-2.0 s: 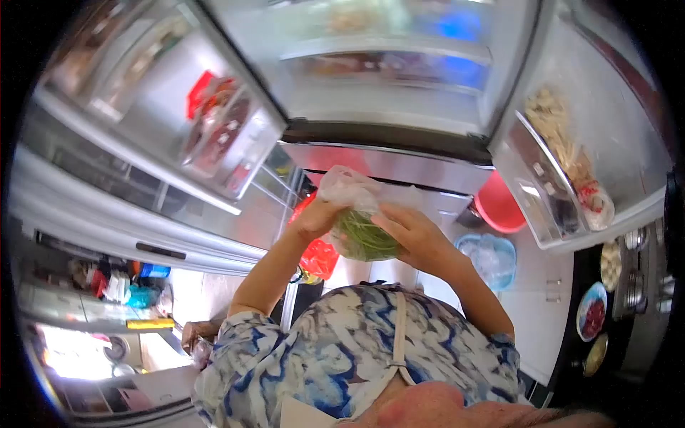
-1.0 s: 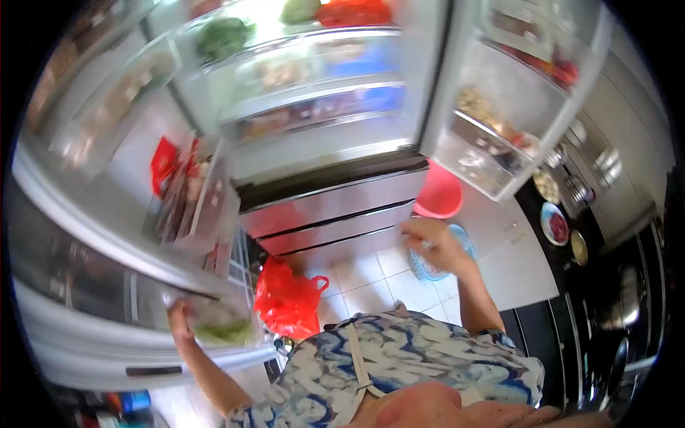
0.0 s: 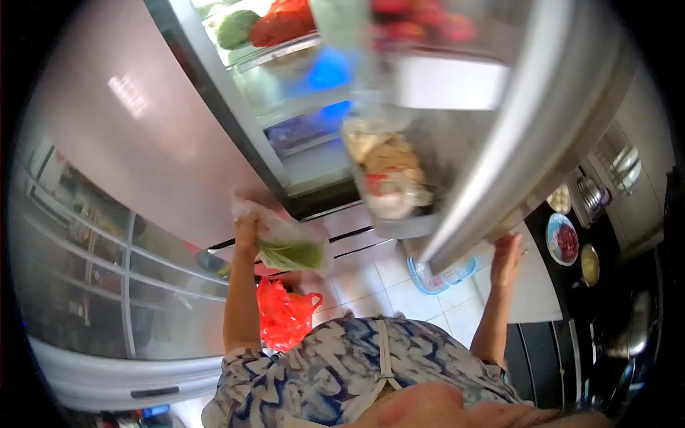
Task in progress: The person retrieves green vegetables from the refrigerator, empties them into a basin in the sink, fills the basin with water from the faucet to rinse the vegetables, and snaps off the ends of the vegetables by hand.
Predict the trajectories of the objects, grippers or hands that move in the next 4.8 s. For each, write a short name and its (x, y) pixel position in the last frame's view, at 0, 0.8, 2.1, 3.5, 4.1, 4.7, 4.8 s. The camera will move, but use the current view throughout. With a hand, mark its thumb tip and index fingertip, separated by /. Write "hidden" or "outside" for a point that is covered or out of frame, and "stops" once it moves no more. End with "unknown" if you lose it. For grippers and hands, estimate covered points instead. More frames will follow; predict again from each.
left refrigerator door: (150, 134) (231, 167) hidden hidden hidden hidden hidden
right refrigerator door: (476, 123) (345, 111) hidden hidden hidden hidden hidden
clear plastic bag: (280, 238) (340, 291) outside hidden hidden hidden hidden
bunch of green vegetable stems: (292, 255) (335, 303) hidden hidden hidden hidden hidden
left hand: (258, 215)/(260, 216) (343, 272)/(347, 270) outside unknown
right hand: (519, 236)/(497, 231) (360, 305)/(368, 288) outside unknown

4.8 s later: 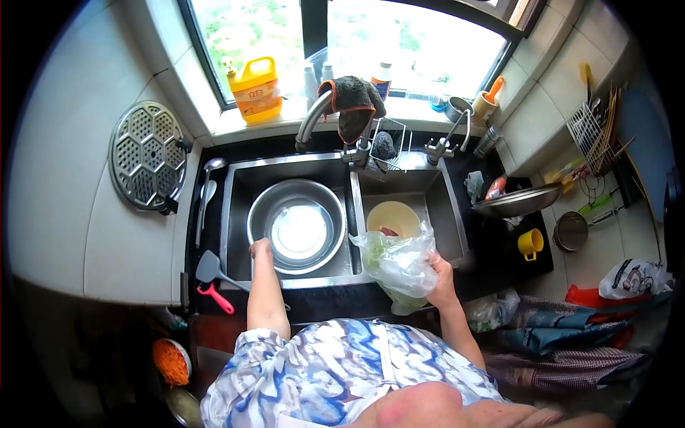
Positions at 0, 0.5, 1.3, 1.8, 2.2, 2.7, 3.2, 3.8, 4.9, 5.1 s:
clear plastic bag: (399, 266) (398, 253) (407, 255) (365, 286) (368, 276) (374, 274) (362, 298) (361, 288) (315, 294) (318, 291)
bunch of green vegetable stems: (396, 280) (420, 269) (409, 276) (372, 279) (408, 276) (375, 311) (355, 317) (367, 297) (325, 315) (326, 299)
left hand: (264, 242)/(253, 247) (264, 215)/(260, 215) (263, 217)/(262, 215) (269, 243)/(258, 238) (355, 268)/(357, 267) (347, 282)/(363, 274) (333, 309)/(331, 284) (316, 277)/(332, 273) (285, 290)/(304, 270) (286, 284)/(305, 267)
right hand: (411, 269)/(411, 255) (412, 254)/(409, 239) (418, 255)/(415, 240) (383, 286)/(378, 270) (396, 297)/(389, 252) (375, 291)/(369, 289) (373, 303)/(360, 275) (366, 295)/(357, 268) (320, 312)/(317, 266) (324, 310)/(319, 263)

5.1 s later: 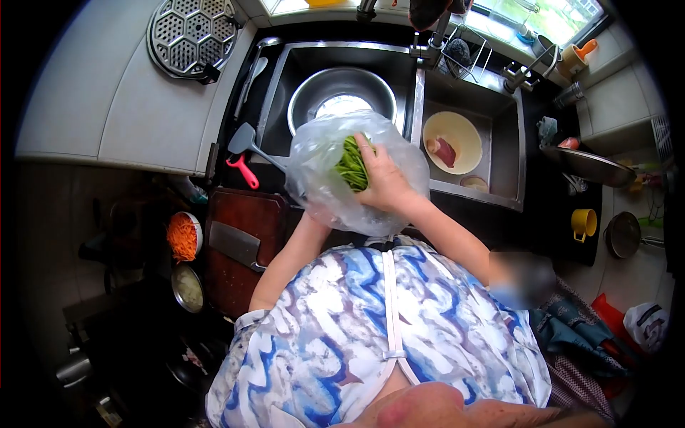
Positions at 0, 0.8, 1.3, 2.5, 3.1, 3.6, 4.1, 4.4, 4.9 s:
clear plastic bag: (351, 173) (393, 136) (348, 107) (254, 73) (267, 62) (345, 89) (311, 57) (336, 81) (362, 107)
bunch of green vegetable stems: (352, 164) (387, 138) (343, 109) (353, 105) (350, 121) stops
left hand: (317, 159)/(343, 143) (343, 109)/(357, 115) (320, 133)/(313, 115) (171, 81)/(185, 72) (202, 55)/(220, 45) (328, 52)/(331, 43) (240, 27)/(259, 23) (289, 60)/(290, 50) (303, 84)/(324, 81)
right hand: (351, 197)/(360, 142) (396, 163)/(394, 135) (354, 139)/(341, 113) (363, 105)/(347, 105) (357, 124)/(360, 125) (368, 83)/(378, 71) (370, 87)/(366, 78) (391, 79)/(391, 79) (412, 105)/(408, 89)

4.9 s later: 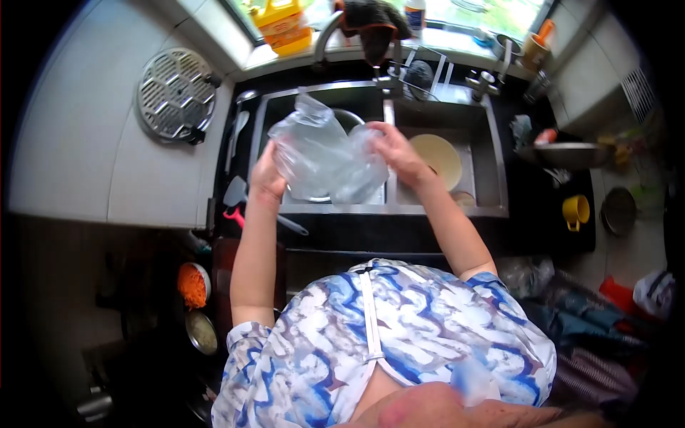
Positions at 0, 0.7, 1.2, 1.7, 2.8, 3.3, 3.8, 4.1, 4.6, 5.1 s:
clear plastic bag: (326, 152) (544, 255) (519, 274) (526, 273) hidden hidden hidden hidden hidden hidden
bunch of green vegetable stems: (331, 162) (331, 162) (331, 162) (331, 162) (325, 154) (332, 150) (333, 147) (334, 148) (337, 152) (340, 155)
steel faucet handle: (387, 83) (387, 83) (387, 83) (387, 83) (384, 84) (388, 94) (389, 94) (393, 97) (390, 95) (396, 103)
left hand: (273, 139)/(291, 133) (471, 193)/(469, 199) (428, 202)/(428, 208) (372, 194)/(378, 199) (331, 160)/(303, 147) (335, 153)/(319, 142) (331, 142)/(333, 139) (331, 146)/(334, 142) unknown
right hand: (369, 142)/(367, 126) (554, 269)/(557, 268) (491, 259)/(493, 249) (505, 272)/(511, 261) (367, 72)/(370, 81) (364, 79)/(370, 85) (364, 79)/(370, 87) (367, 83)/(373, 83) (366, 80)/(371, 85) (378, 93)/(381, 91)

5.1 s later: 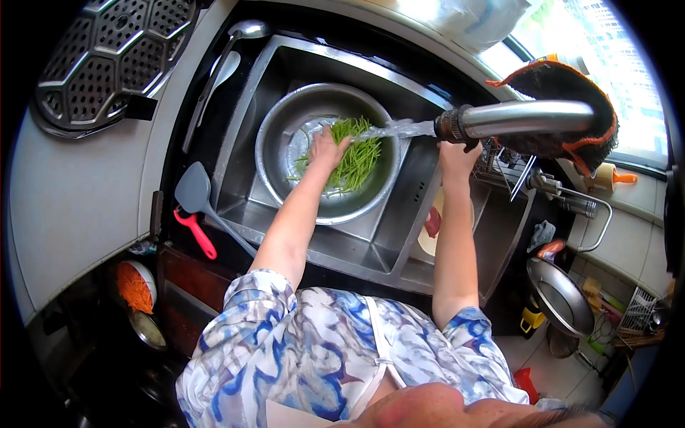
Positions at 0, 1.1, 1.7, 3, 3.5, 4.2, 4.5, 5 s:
bunch of green vegetable stems: (350, 155) (336, 145) (321, 153) (331, 152) (328, 155) (326, 153) (321, 155) (331, 161)
steel faucet handle: (459, 146) hidden hidden hidden hidden hidden hidden (475, 138)
left hand: (352, 140)/(330, 127) (313, 131)/(312, 135) (303, 125)/(317, 124) (322, 134)/(326, 129) (336, 138)/(337, 140) (315, 160)/(315, 155) (317, 151)/(317, 154) (329, 144)/(327, 136)
right hand: (451, 126)/(454, 124) (364, 132)/(372, 124) (319, 147)/(326, 134) (346, 157)/(349, 150) (343, 155)/(346, 158) (339, 154)/(339, 149) (332, 155)/(335, 152) (341, 167)/(342, 163)

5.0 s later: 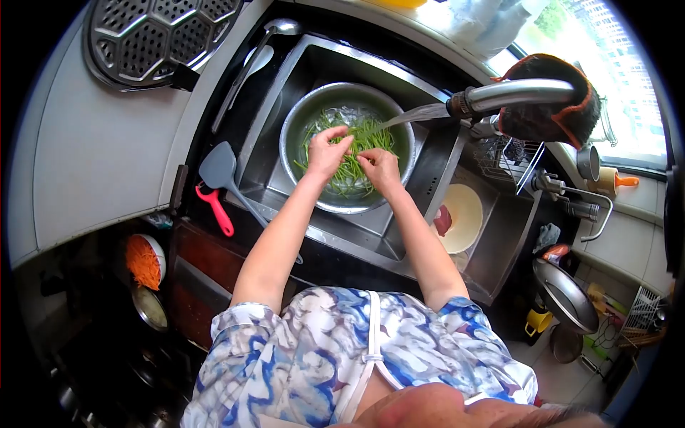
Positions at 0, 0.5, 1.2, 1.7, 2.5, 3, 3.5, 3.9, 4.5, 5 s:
bunch of green vegetable stems: (353, 148) (350, 165) (350, 165) (350, 165) (350, 165) (350, 165) (350, 165) (350, 165) (350, 165) (355, 155)
single green vegetable stem: hidden (360, 177) (377, 189) (303, 160) (343, 173) (267, 166) (313, 186) (307, 196) (290, 174) hidden
left hand: (351, 136)/(349, 130) (357, 177)/(361, 167) (374, 195)/(381, 185) (265, 155)/(268, 150) (350, 214)/(356, 206) (235, 175)/(236, 168) (349, 206)/(354, 197) (348, 212)/(356, 200) (261, 152)/(267, 149) (339, 152)/(335, 155)
right hand: (360, 160)/(361, 157) (369, 182)/(366, 178) (384, 190)/(382, 191) (473, 192)/(471, 194) (370, 214)/(366, 216) (465, 191)/(462, 192) (378, 205)/(372, 199) (368, 208)/(363, 206) (452, 187)/(447, 190) (425, 137)/(420, 135)

